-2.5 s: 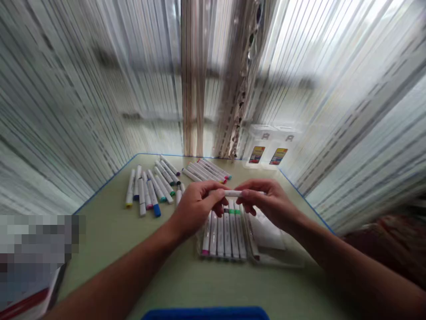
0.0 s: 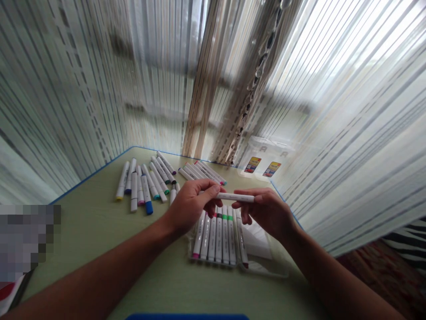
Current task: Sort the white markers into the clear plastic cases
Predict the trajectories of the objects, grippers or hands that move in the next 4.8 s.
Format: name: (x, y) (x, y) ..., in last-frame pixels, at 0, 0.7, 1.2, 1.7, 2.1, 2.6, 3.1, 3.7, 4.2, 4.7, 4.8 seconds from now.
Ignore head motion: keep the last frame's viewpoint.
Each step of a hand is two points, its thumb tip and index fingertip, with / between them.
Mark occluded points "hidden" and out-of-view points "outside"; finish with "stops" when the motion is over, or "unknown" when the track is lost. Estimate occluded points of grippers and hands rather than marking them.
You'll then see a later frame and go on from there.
white marker: (233, 197) (225, 197) (229, 204) (230, 188) (239, 190) (241, 195) (241, 199) (243, 196) stops
left hand: (222, 187)/(225, 195) (225, 197)/(227, 195) (233, 205)/(230, 206) (218, 185)/(222, 185) (232, 198)/(237, 186) (237, 203)/(242, 193) (235, 202)/(239, 203) (240, 213)/(241, 200) (234, 196)/(240, 200) (241, 213)/(239, 199) (241, 211)/(239, 199)
right hand: (255, 202)/(236, 194) (242, 198)/(237, 195) (232, 209)/(238, 207) (244, 189)/(239, 188) (251, 187)/(248, 188) stops

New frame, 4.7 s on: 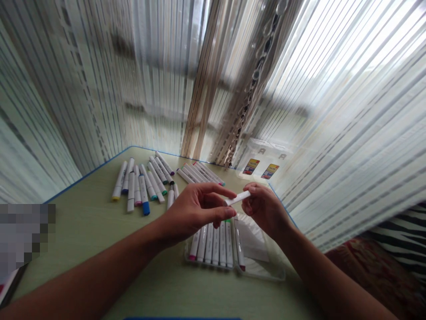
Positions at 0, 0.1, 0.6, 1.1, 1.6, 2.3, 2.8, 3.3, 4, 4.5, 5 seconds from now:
left hand: (238, 215)/(237, 201) (238, 213)/(237, 201) (231, 198)/(236, 201) (238, 216)/(237, 202) (229, 195)/(235, 200) (237, 213)/(237, 202) (233, 201)/(236, 201) (234, 205)/(236, 202) (232, 198)/(237, 199) (232, 199)/(237, 200) (235, 207)/(236, 200)

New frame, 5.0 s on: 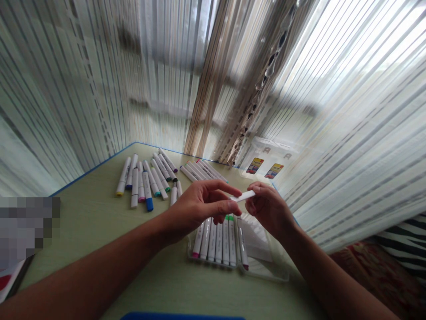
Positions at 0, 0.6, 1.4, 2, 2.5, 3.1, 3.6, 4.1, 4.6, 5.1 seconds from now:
white marker: (244, 196) (245, 197) (244, 194) (238, 189) (242, 191) (244, 194) (241, 192) (240, 189) (236, 189) (236, 189)
left hand: (240, 205)/(241, 199) (237, 202)/(242, 200) (239, 200)/(239, 194) (230, 192)/(233, 185) (236, 194)/(241, 189) (237, 201)/(242, 192) (239, 204)/(238, 190) (231, 190)/(234, 186) (229, 196)/(230, 187) (223, 183)/(228, 184)

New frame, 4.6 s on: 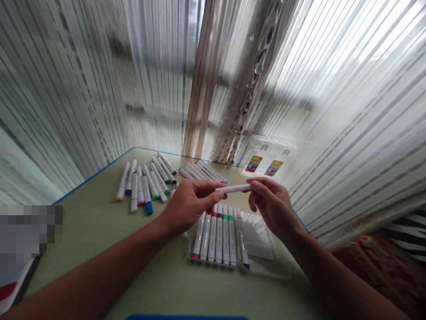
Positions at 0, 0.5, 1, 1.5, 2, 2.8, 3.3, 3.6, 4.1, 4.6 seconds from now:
white marker: (234, 188) (234, 188) (235, 188) (232, 188) (230, 187) (227, 202) (229, 201) (230, 200) (226, 194) (228, 192)
left hand: (227, 195)/(228, 187) (220, 183)/(226, 184) (225, 192)/(225, 187) (228, 196)/(227, 184) (226, 194)/(226, 187) (228, 199)/(234, 197) (228, 200)/(233, 199) (224, 194)/(230, 197) (213, 182)/(219, 188) (209, 179)/(214, 185)
right hand: (252, 183)/(248, 183) (253, 184)/(248, 183) (252, 188)/(249, 184) (251, 182)/(247, 184) (250, 184)/(247, 187) (232, 204)/(232, 208) (232, 205)/(229, 206) (232, 206)/(227, 203) (235, 201)/(226, 194) (246, 200)/(233, 190)

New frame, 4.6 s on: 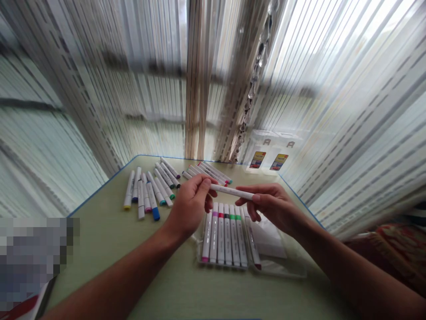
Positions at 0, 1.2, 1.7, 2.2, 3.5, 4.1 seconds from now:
white marker: (232, 192) (236, 182) (236, 181) (237, 184) (230, 191) (231, 189)
left hand: (212, 180)/(217, 186) (216, 178)/(222, 180) (217, 184)/(225, 177) (218, 183)/(221, 182) (227, 192)/(227, 191) (222, 187)/(223, 188)
right hand: (252, 198)/(237, 189) (255, 182)/(248, 178) (258, 180)/(250, 177) (254, 184)/(248, 181) (250, 189)/(240, 186) (254, 183)/(242, 182)

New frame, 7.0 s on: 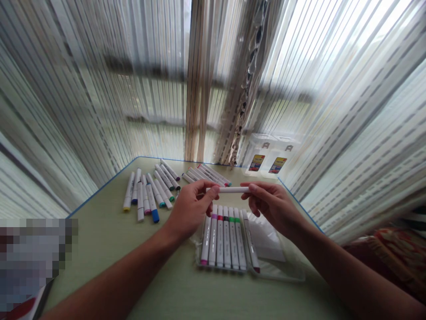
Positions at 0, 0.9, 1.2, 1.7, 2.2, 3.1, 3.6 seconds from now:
white marker: (233, 189) (234, 204) (234, 206) (231, 192) (234, 187) (228, 196) (233, 204)
left hand: (220, 188)/(221, 190) (235, 203)/(235, 205) (235, 203)/(234, 206) (225, 189)/(225, 198) (218, 184)/(223, 183) (227, 197)/(225, 198) (232, 202)/(232, 205)
right hand: (250, 187)/(241, 185) (235, 209)/(235, 204) (234, 209)/(236, 205) (251, 186)/(239, 186) (256, 179)/(246, 182) (245, 191)/(240, 194) (237, 203)/(235, 206)

